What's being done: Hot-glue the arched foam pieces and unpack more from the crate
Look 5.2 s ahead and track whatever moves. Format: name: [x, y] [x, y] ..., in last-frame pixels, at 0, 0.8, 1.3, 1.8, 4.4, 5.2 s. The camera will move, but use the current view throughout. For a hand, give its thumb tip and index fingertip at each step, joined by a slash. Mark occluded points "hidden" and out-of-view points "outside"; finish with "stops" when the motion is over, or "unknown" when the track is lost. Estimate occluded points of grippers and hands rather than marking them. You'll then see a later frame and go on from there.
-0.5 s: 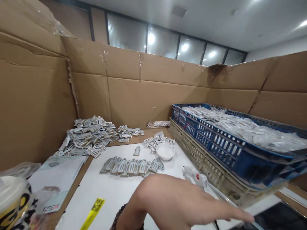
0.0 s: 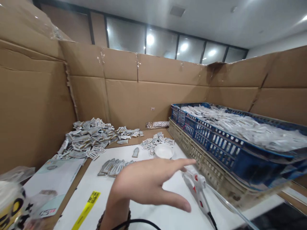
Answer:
clear bag of arched foam pieces: [214, 137] [214, 137] [214, 137] [214, 141] [240, 135] [233, 126]
left hand: [194, 218]/[195, 161] [197, 134]/[199, 128] [208, 124]/[212, 118] [202, 132]/[209, 125] [208, 127]/[213, 120] [208, 127]/[213, 120]

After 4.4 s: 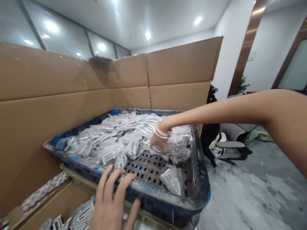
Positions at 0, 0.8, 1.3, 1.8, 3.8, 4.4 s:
clear bag of arched foam pieces: [172, 180] [161, 173] [44, 184] outside hidden hidden
left hand: [134, 195]/[135, 176] [133, 199]/[135, 179] [42, 176]/[58, 177] outside [115, 125]/[120, 122] [107, 118]/[129, 122]
right hand: [160, 151]/[155, 146] [155, 164]/[155, 158] [73, 182]/[79, 179] [104, 183]/[105, 179] [126, 129]/[127, 135] [125, 119]/[125, 123]

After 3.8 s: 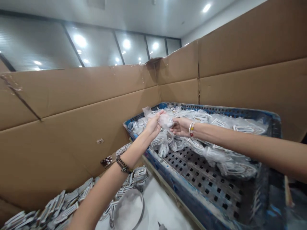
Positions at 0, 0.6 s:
left hand: [161, 114]/[164, 111] [155, 108]/[172, 113]
right hand: [169, 118]/[169, 124] [169, 109]/[169, 114]

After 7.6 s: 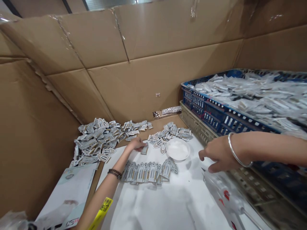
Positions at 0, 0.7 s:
left hand: [147, 146]/[145, 147] [163, 176]/[161, 159]

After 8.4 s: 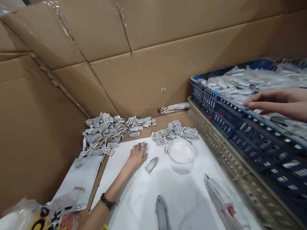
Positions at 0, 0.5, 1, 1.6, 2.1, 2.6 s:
bunch of gray arched foam pieces: [143, 148] [140, 149] [196, 116] hidden hidden hidden
small stack of arched foam pieces: [162, 213] [162, 213] [162, 213] [162, 213] [162, 213] [166, 205]
left hand: [146, 154]/[146, 144] [141, 155]/[144, 146] [214, 123]/[208, 101] outside [157, 168]/[157, 160] [165, 208]/[165, 195]

